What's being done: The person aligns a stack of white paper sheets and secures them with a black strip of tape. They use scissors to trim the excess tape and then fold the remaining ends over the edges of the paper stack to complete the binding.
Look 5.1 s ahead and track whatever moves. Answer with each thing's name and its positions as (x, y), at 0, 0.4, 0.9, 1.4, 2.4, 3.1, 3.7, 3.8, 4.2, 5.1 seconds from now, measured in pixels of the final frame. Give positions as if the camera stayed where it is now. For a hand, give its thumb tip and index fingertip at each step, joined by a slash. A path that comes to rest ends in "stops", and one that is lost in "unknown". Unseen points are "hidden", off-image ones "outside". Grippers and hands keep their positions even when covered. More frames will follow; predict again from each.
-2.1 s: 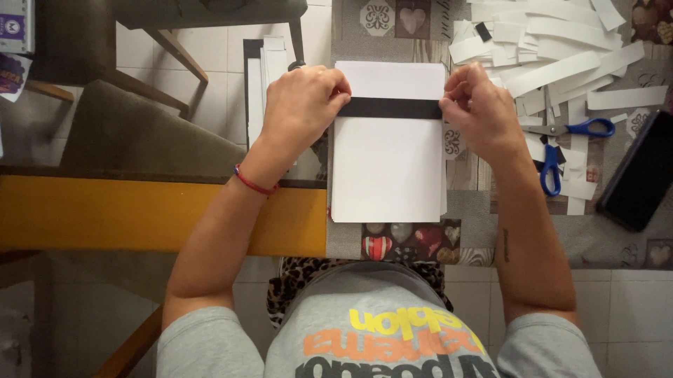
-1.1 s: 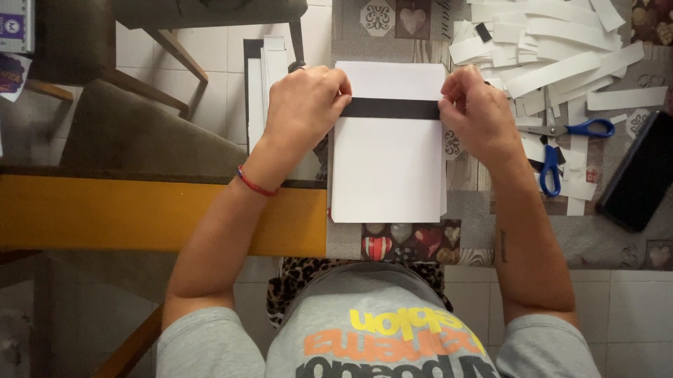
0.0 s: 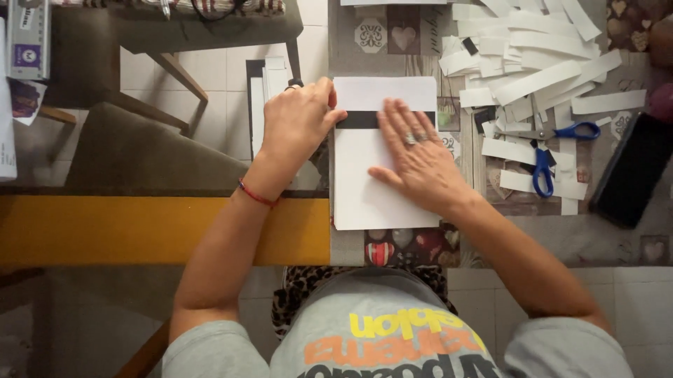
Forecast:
black tape strip: (379, 120) (383, 119) (385, 129) (383, 134) hidden hidden hidden hidden hidden hidden
white paper sheet: (381, 153) (381, 153) (387, 159) (386, 159) outside outside stops
black tape strip with white backing: hidden hidden hidden hidden (276, 133) (275, 129) (284, 115) (306, 96) (385, 128) (397, 128)
left hand: (340, 114)/(327, 108) (335, 113)/(328, 108) (328, 98)/(327, 98) (323, 89)/(322, 85) (261, 50)/(260, 49) (259, 51)/(258, 49) (287, 48)/(284, 46) (318, 64)/(319, 56) (387, 114)/(390, 94) (324, 93)/(329, 81)
right hand: (366, 169)/(381, 114) (387, 168)/(432, 109) (375, 245)/(376, 190) (401, 230)/(394, 225) outside (279, 117)/(285, 66) (297, 58)/(304, 52) (322, 47)/(323, 38) (392, 94)/(395, 69) (444, 126)/(457, 142)

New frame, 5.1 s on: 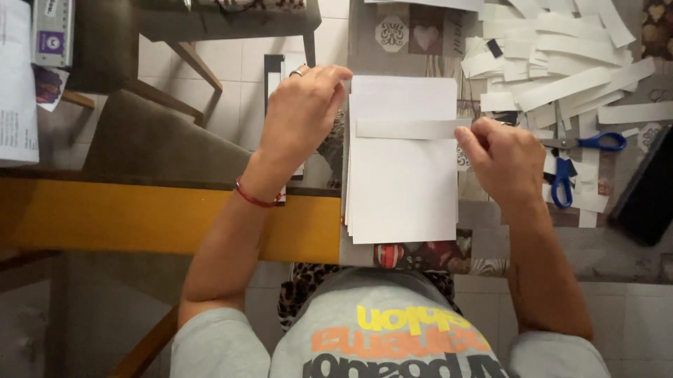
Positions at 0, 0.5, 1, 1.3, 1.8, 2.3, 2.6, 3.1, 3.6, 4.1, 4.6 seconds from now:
black tape strip with white backing: (412, 129) (406, 130) (406, 130) (405, 132) (405, 131) (411, 132) (416, 131) (512, 123) (531, 125) (549, 131) (555, 130)
blue-handled scissors: (566, 149) (566, 149) (566, 149) (566, 149) (566, 149) (566, 149) (566, 149) (566, 149) (560, 161) (619, 149) (635, 155)
left hand: (341, 91)/(347, 79) (345, 101)/(352, 96) (349, 108)/(357, 93) (359, 109)/(366, 93) (360, 110)/(371, 101) (390, 138)/(389, 140) (403, 132)/(401, 128) (503, 120)/(487, 125) (520, 119)/(500, 126) (540, 124)/(521, 130) (546, 122)/(527, 128)
right hand: (461, 129)/(474, 146) (455, 131)/(464, 152) (449, 132)/(465, 152) (449, 132)/(465, 151) (455, 130)/(462, 147) (459, 130)/(462, 140) (462, 129)/(464, 134) (568, 156)/(591, 134) (577, 192)/(593, 159) (595, 179)/(642, 166) (626, 195)/(587, 184)

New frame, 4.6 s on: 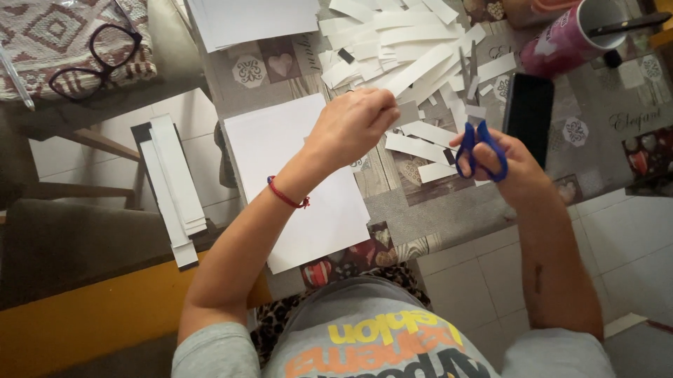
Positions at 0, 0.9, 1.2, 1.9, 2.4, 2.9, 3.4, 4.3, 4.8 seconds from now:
black tape strip with white backing: (405, 113) (411, 117) (412, 117) (414, 117) hidden hidden hidden (376, 84) (375, 88)
blue-handled scissors: (474, 113) (426, 157) (426, 156) (431, 154) (438, 140) (449, 118) (465, 115) (465, 120) (434, 54)
pile of white paper scraps: (405, 50) (405, 50) (405, 50) (405, 50) (405, 50) (405, 50) (405, 50) (409, 52) (405, 28)
left hand: (395, 109)/(387, 118) (407, 112)/(399, 115) (407, 114)/(400, 117) (408, 112)/(401, 115) (419, 122)/(417, 126) (433, 152)/(427, 151) (420, 159)/(421, 151) (384, 75)/(379, 85) (376, 78)/(370, 89)
right hand: (478, 150)/(453, 149) (417, 199)/(418, 182) (413, 198)/(416, 184) (413, 184)/(420, 181) (441, 165)/(423, 169) (449, 140)/(430, 145) (483, 134)/(437, 138) (468, 149)/(431, 138) (428, 80)/(412, 77)

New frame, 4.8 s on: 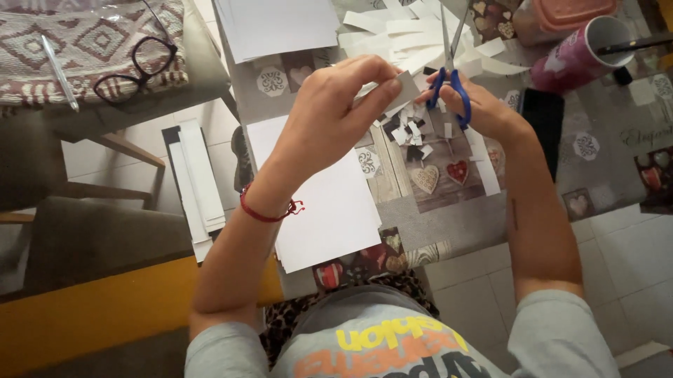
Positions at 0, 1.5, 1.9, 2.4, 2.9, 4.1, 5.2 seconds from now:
black tape strip with white backing: (394, 93) (379, 147) (381, 144) (378, 115) (377, 110) (381, 105) (383, 107)
blue-handled scissors: (449, 65) (383, 93) stops
pile of white paper scraps: (421, 44) (396, 42) stops
left hand: (396, 84)/(390, 95) (382, 120)/(386, 112) (373, 111)/(378, 91) (372, 115)/(379, 88) (366, 110)/(377, 85) (380, 132)/(373, 85) (382, 134)/(378, 85)
right hand: (442, 90)/(427, 89) (387, 92)/(387, 93) (376, 96)/(387, 89) (376, 95)/(382, 84) (375, 98)/(382, 85) (385, 94)/(384, 92) (383, 101)/(389, 89)

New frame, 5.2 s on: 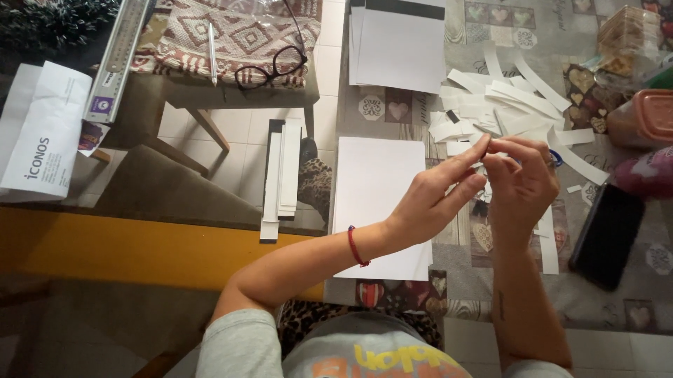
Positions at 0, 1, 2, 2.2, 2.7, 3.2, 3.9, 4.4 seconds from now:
black tape strip with white backing: (485, 158) (484, 154) (487, 159) (479, 159) (485, 159) (454, 194) (412, 187) (401, 168)
white backing paper strip: hidden hidden hidden (492, 155) (546, 149) (493, 154) stops
left hand: (478, 179)/(487, 138) (480, 179)/(485, 139) (479, 171)/(485, 156) (471, 160)/(470, 154) (467, 149)/(472, 142) (427, 179)/(437, 171) (376, 175)/(390, 165) (362, 154)/(358, 161)
right hand: (485, 152)/(493, 144) (482, 152)/(492, 147) (486, 159)/(492, 164) (509, 150)/(508, 157) (579, 151)/(579, 150) (463, 171)/(426, 172) (449, 192)/(435, 187) (443, 176)/(439, 169)

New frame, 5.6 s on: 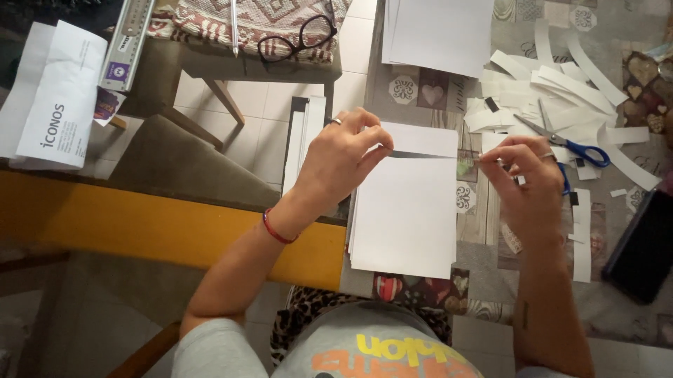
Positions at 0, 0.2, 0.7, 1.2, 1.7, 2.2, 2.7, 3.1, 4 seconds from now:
black tape strip with white backing: (426, 155) (432, 155) (429, 156) (412, 170) (422, 174) (424, 167) (417, 164) stops
left hand: (387, 145)/(384, 147) (391, 145)/(391, 146) (383, 138)/(384, 139) (366, 150)/(369, 155) (374, 158)/(377, 162) (381, 150)/(382, 155) (372, 146)/(371, 135) (370, 149)/(368, 142) (367, 150)/(366, 142)
right hand: (481, 163)/(487, 161) (491, 160)/(491, 161) (489, 158)/(499, 146) (463, 172)/(468, 162) (474, 172)/(478, 161) (477, 169)/(483, 156) (470, 167)/(479, 155) (462, 167)/(471, 153) (459, 165)/(469, 152)

